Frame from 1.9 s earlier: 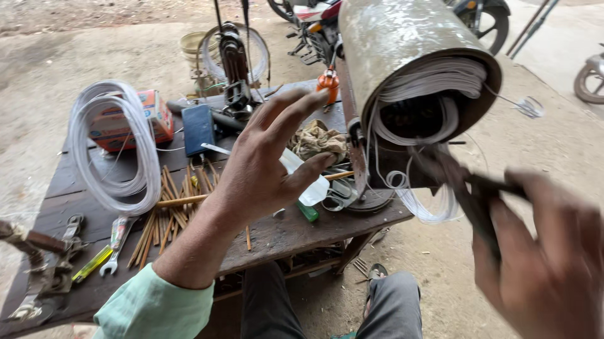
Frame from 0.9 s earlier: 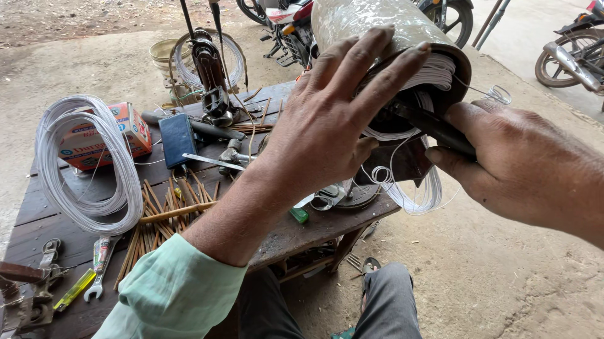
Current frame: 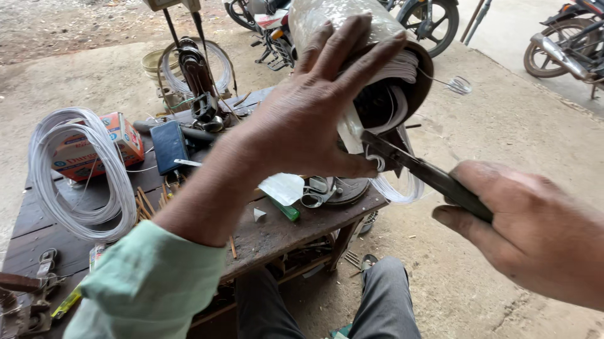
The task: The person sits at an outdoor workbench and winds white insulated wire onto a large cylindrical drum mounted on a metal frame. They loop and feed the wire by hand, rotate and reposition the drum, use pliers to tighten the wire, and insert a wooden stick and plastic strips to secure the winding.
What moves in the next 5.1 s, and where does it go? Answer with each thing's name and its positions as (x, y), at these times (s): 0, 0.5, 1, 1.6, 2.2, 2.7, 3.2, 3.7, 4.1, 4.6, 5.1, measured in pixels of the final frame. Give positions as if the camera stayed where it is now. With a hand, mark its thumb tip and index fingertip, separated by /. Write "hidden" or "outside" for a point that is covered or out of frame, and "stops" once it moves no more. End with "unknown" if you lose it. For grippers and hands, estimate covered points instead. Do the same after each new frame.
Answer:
dark-handled pliers: (415, 168) (389, 202) (373, 222) (305, 172) (311, 214) stops
creased white plastic strip: (351, 130) (383, 244) (321, 169) (290, 152) (252, 214) stops
short thin wooden stick: (233, 247) (233, 247) (233, 247) (237, 225) (331, 246) (402, 216) (360, 232) (448, 129) (438, 129) (435, 123) hidden
white insulated wire winding: (394, 75) (394, 75) (394, 75) (394, 75) (394, 75) (394, 75) (394, 75) (379, 70) (381, 70) stops
left hand: (361, 163)/(401, 39) (348, 114)/(394, 44) (208, 159)/(204, 156) (231, 248)/(224, 256) (301, 268)/(296, 262) (388, 237)/(387, 226) (392, 254)/(397, 242) (412, 177)/(409, 117) (420, 175)/(416, 119) (414, 175)/(405, 131) (398, 184)/(390, 162)
right hand: (441, 222)/(462, 216) (474, 276)/(490, 270) (381, 246)/(392, 245) (309, 196)/(318, 178) (344, 251)/(337, 234) (401, 233)/(396, 221) (416, 258)/(417, 242) (489, 183)/(503, 174) (467, 167)/(479, 156) (458, 162)/(466, 151) (404, 100)/(410, 96)

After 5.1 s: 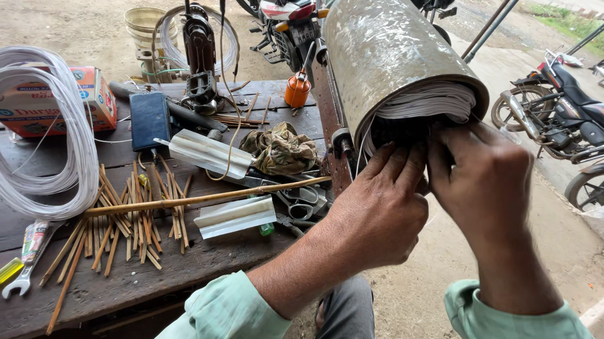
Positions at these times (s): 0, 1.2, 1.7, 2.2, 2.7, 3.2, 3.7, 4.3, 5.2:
large grey metal cylindrical drum: (401, 71) (401, 71) (401, 71) (401, 71) (401, 71) (401, 71) (401, 71) (401, 71) (413, 77)
short thin wooden stick: hidden hidden hidden hidden (178, 222) (181, 234) (279, 276) (347, 277) (368, 156)
white insulated wire winding: (420, 105) (434, 110) (421, 95) (377, 146) stops
left hand: (406, 222)/(402, 197) (410, 256)/(407, 222) (408, 232)/(409, 204) (176, 243)/(170, 238) (199, 244)/(184, 235) (176, 261)/(172, 262) (202, 312)/(194, 307) outside/(356, 330) (329, 183)/(354, 103)
right hand: (433, 139)/(440, 137) (439, 124)/(451, 116) (425, 113)/(470, 86) unknown

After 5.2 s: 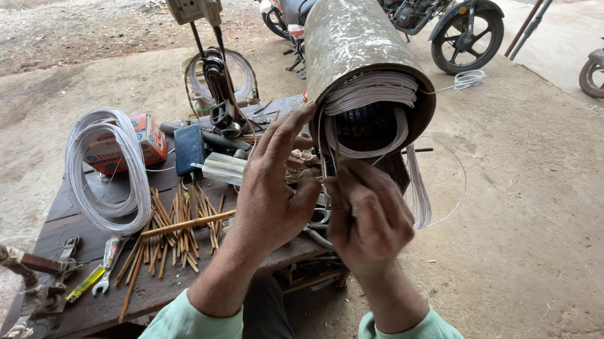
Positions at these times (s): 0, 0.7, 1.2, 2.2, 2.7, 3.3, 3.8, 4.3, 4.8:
left hand: (305, 180)/(308, 105) (331, 165)/(300, 96) (326, 149)/(306, 83) (302, 143)/(308, 81) (287, 158)/(307, 84) (295, 160)/(308, 85) (304, 162)/(302, 91) (310, 168)/(308, 81) (306, 174)/(307, 82)
right hand: (334, 178)/(343, 173) (318, 151)/(330, 147) (314, 139)/(336, 146) (326, 140)/(332, 138) (330, 138)/(340, 132) (335, 140)/(343, 133) (337, 135)/(354, 123) (334, 132)/(352, 131) (337, 131)/(353, 114)

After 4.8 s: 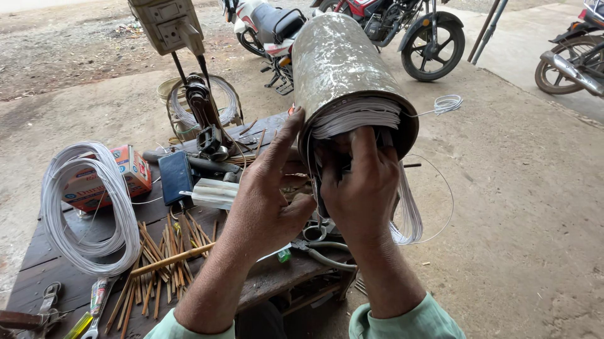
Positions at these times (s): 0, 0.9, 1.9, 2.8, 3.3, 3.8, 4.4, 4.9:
large grey metal cylindrical drum: (349, 89) (348, 89) (346, 103) (349, 88) (349, 88) (349, 88) (349, 88) (352, 95)
white insulated wire winding: (357, 118) (352, 118) (339, 124) (358, 112) (361, 111) (363, 113) (362, 116) (368, 128)
left hand: (304, 197)/(298, 107) (319, 150)/(297, 87) (303, 147)/(287, 96) (331, 185)/(301, 140) (343, 192)/(341, 186) (344, 207)/(350, 189) (348, 221)/(345, 172) (341, 209)/(346, 175)
right hand: (330, 151)/(344, 134) (364, 207)/(382, 202) (382, 224)/(407, 209) (355, 220)/(368, 211) (390, 213)/(391, 205) (426, 211)/(433, 197) (366, 187)/(379, 160) (380, 192)/(366, 171)

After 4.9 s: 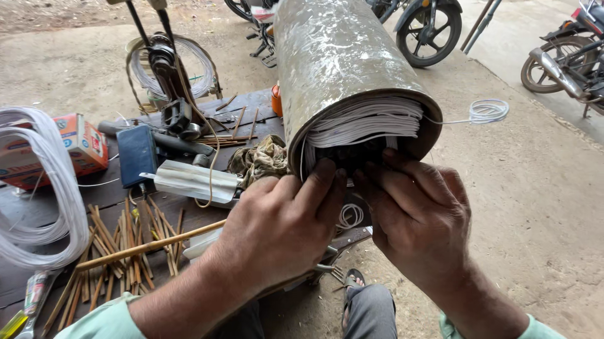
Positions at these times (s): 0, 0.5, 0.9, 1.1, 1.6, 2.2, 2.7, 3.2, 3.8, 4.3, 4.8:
large grey metal cylindrical drum: (349, 80) (346, 71) (368, 62) (369, 49) (336, 54) (345, 46) (344, 60) (346, 56) (336, 52) (344, 67) (353, 68)
rusty metal swivel cradle: (355, 215) (355, 215) (327, 147) (330, 136) (316, 176) (332, 190) (332, 190) (332, 190) (316, 175) (324, 147) (328, 150)
white insulated wire winding: (364, 122) (362, 105) (301, 76) (256, 55) (337, 73) (346, 74) (347, 86) (356, 85) (331, 77) (454, 85) (464, 101)
left hand: (325, 215)/(334, 177) (318, 266)/(301, 205) (209, 177)/(178, 139) (254, 164)/(217, 125) (370, 259)/(362, 217) (320, 113)/(273, 49) (310, 116)/(279, 66) (314, 120)/(284, 67) (283, 198)/(255, 124) (227, 102)/(200, 80) (161, 236)/(147, 200)
right hand: (371, 198)/(357, 174) (354, 179)/(370, 165) (482, 116)/(497, 88) (546, 165)/(582, 135) (404, 183)/(414, 163) (352, 141)/(357, 127) (342, 146)/(361, 135) (347, 142)/(365, 134) (462, 192)/(472, 191) (425, 233)/(437, 211) (391, 219)/(425, 190)

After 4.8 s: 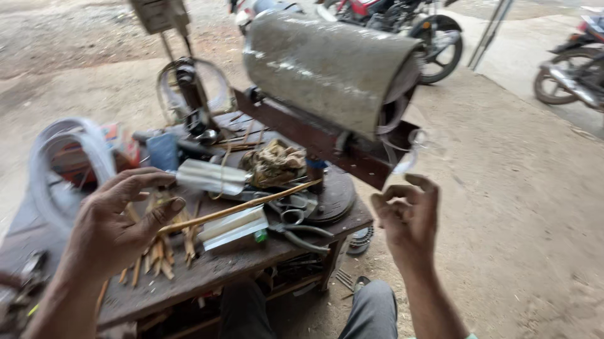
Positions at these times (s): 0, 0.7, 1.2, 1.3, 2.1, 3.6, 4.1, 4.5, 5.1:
rusty metal swivel cradle: (316, 141) (316, 141) (316, 141) (316, 141) (345, 157) (336, 165) stops
creased white plastic strip: (233, 228) (245, 224) (290, 262) (304, 263) (481, 161) (399, 112) (393, 108) hidden hidden
creased white plastic strip: (211, 177) (211, 177) (211, 177) (211, 177) (211, 177) (211, 177) (211, 177) (211, 177) (228, 183)
white insulated wire winding: (401, 92) (401, 92) (401, 92) (401, 92) (408, 80) hidden hidden (365, 103) (365, 103)
left hand: (182, 204)/(172, 178) (233, 249)/(228, 233) (275, 246)/(279, 238) (293, 243)/(299, 237) (389, 108)/(396, 28) unknown
right hand: (373, 199)/(405, 175) (301, 252)/(307, 246) (308, 273)/(301, 231) (317, 276)/(318, 227) (490, 172)/(492, 166) (405, 128)/(410, 127) (393, 131)/(395, 131) (397, 162)/(403, 159) (388, 292)/(393, 284)

